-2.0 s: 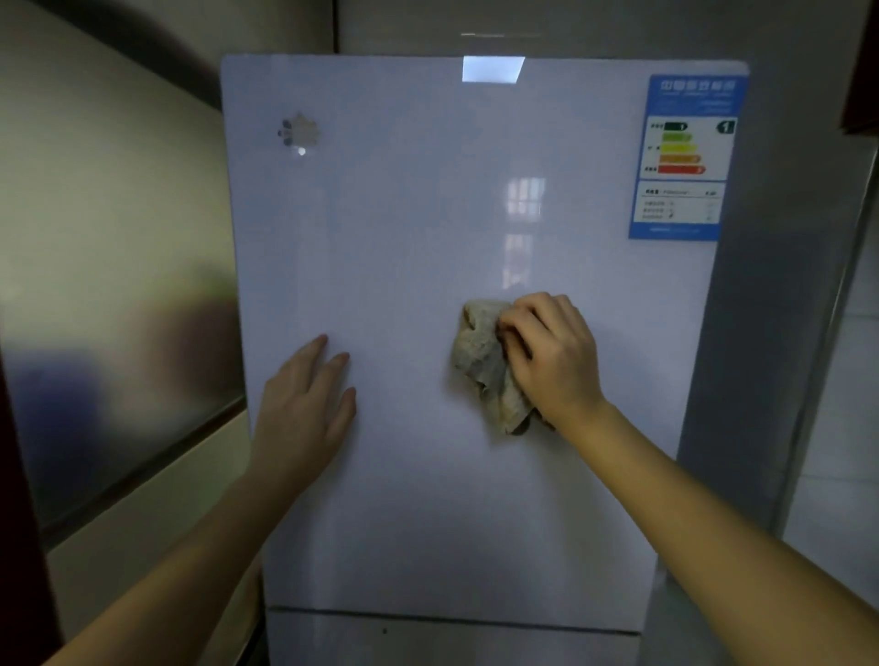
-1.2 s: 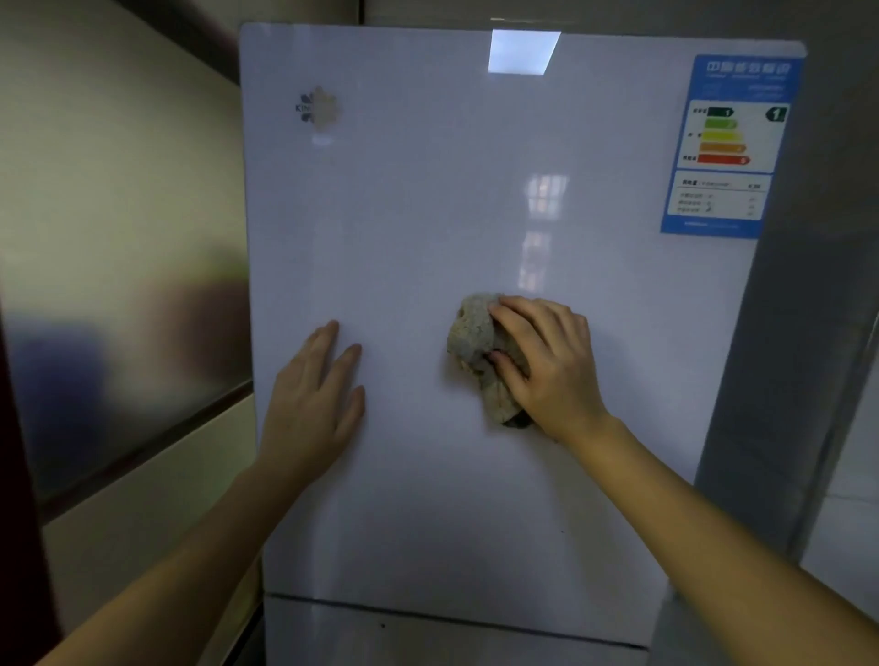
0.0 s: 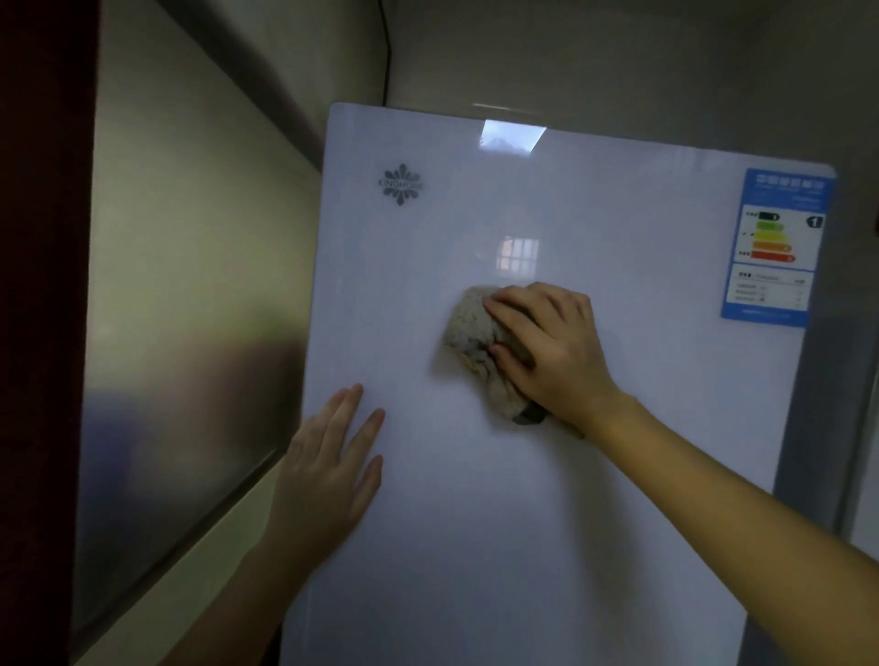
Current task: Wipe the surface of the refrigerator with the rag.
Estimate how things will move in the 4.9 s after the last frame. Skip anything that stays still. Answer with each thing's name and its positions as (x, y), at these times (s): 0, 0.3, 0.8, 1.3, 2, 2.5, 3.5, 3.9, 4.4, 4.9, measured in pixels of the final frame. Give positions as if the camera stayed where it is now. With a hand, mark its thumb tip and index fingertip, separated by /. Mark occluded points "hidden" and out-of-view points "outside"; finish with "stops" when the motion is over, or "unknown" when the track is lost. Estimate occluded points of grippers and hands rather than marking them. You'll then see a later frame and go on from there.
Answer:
gray rag: (492, 353) (488, 356) (481, 375) (436, 261) (428, 256) (407, 179) (453, 317) (552, 177) (569, 297) (647, 316)
left hand: (375, 453)/(369, 407) (374, 452)/(370, 406) (374, 454)/(368, 409) (370, 454)/(368, 412) (376, 430)/(368, 387) (374, 400)/(366, 357) (392, 385)/(377, 342) (398, 380)/(383, 339) (476, 377)/(461, 332) (482, 381)/(459, 333)
right hand: (497, 333)/(498, 298) (490, 338)/(487, 308) (475, 366)/(469, 330) (432, 255)/(432, 203) (425, 244)/(425, 196) (401, 149)/(406, 103) (459, 299)/(446, 263) (556, 153)/(567, 102) (571, 280)/(559, 246) (648, 305)/(650, 258)

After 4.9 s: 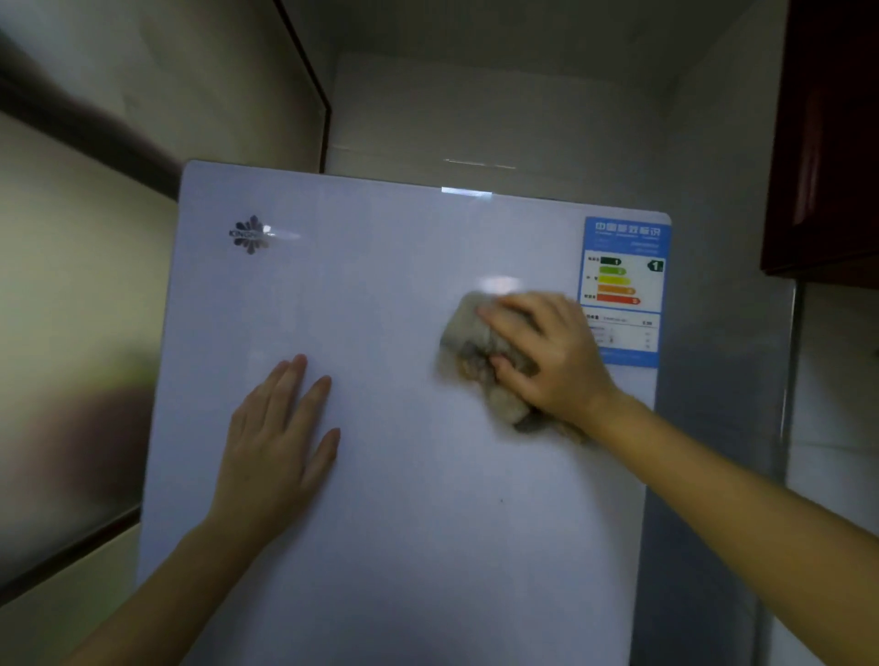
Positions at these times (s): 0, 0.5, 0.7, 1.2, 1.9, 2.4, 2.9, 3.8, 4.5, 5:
gray rag: (492, 360) (542, 309) (544, 402) (587, 497) (511, 621) (446, 522) (414, 452) (272, 406) outside outside
left hand: (330, 428)/(314, 378) (331, 430)/(313, 378) (334, 457)/(317, 405) (348, 497)/(331, 444) (328, 523)/(314, 469) (281, 509)/(261, 458) (213, 519)/(197, 467) (181, 566)/(164, 511) (148, 596)/(153, 544) outside/(129, 634)
right hand: (494, 349)/(490, 303) (544, 297)/(548, 250) (544, 391)/(544, 345) (585, 485)/(573, 444) (501, 605)/(478, 580) (448, 508)/(434, 472) (417, 433)/(409, 397) (279, 390)/(272, 351) (263, 665)/(241, 640) (171, 662)/(166, 627)

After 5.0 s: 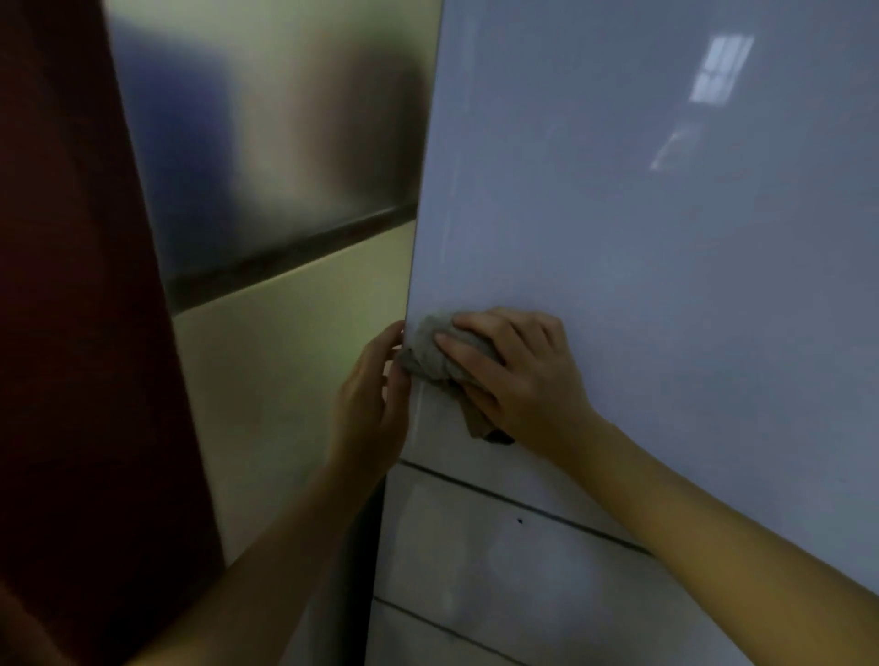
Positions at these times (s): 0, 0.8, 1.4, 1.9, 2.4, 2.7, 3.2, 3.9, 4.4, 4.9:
gray rag: (456, 371) (456, 461) (460, 479) (594, 344) (599, 510) (761, 411) (797, 570) (868, 544) (861, 574) (795, 654)
left hand: (403, 354)/(402, 327) (397, 426)/(406, 448) (397, 425)/(409, 435) (436, 376)/(407, 345) (440, 376)/(407, 346) (471, 364)/(428, 322) (604, 415)/(595, 353) (636, 411)/(632, 352) (626, 416)/(625, 360) (601, 507)/(581, 463)
right hand: (458, 355)/(451, 322) (462, 444)/(448, 424) (466, 457)/(450, 437) (609, 329)/(618, 283) (609, 493)/(592, 466) (772, 392)/(797, 340) (815, 551)/(797, 517) (868, 537)/outside (857, 565)/outside (810, 640)/(806, 596)

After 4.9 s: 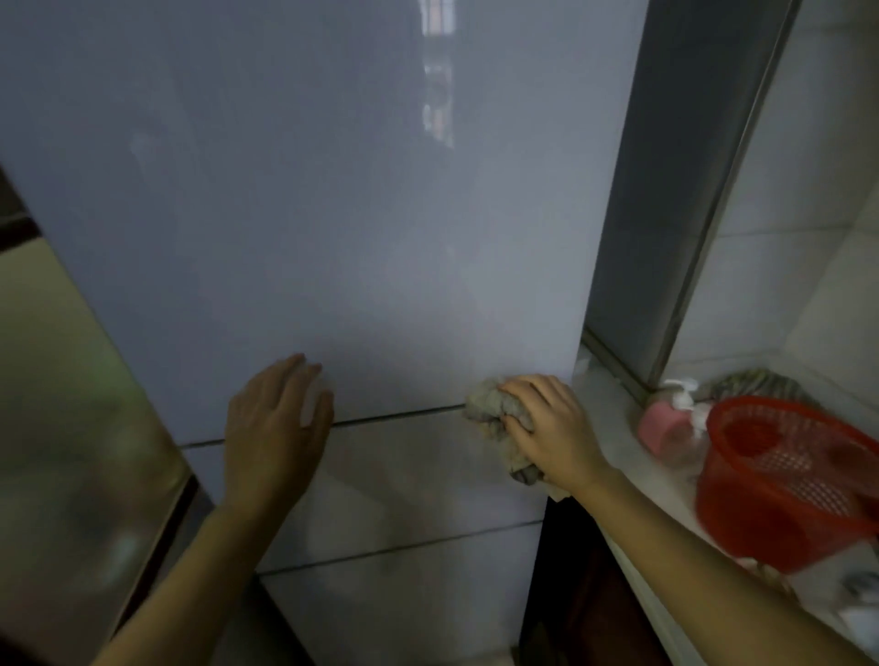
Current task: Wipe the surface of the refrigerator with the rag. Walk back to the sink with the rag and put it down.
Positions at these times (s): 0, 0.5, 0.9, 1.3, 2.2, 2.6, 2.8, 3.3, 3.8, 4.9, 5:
gray rag: (505, 427) outside outside outside hidden hidden hidden hidden hidden hidden hidden
left hand: (325, 393)/(313, 369) outside outside outside outside unknown
right hand: (511, 413)/(503, 388) outside outside outside unknown

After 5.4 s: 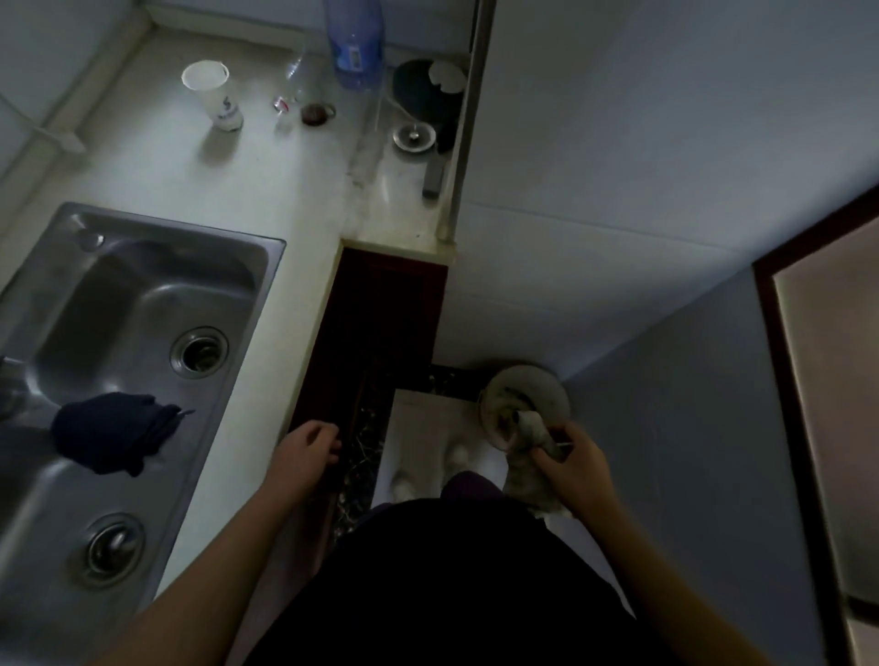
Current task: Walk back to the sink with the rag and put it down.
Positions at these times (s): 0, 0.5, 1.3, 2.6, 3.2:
gray rag: (533, 461) (443, 303) (280, 209) (105, 164) (107, 162)
left hand: (331, 430)/(341, 436) (287, 345)/(298, 356) (165, 342)/(184, 347) (145, 306)/(154, 299) (142, 334)/(154, 331)
right hand: (532, 453)/(542, 438) (442, 295)/(444, 281) (271, 197)/(270, 185) (130, 167)/(110, 162) (145, 187)/(122, 171)

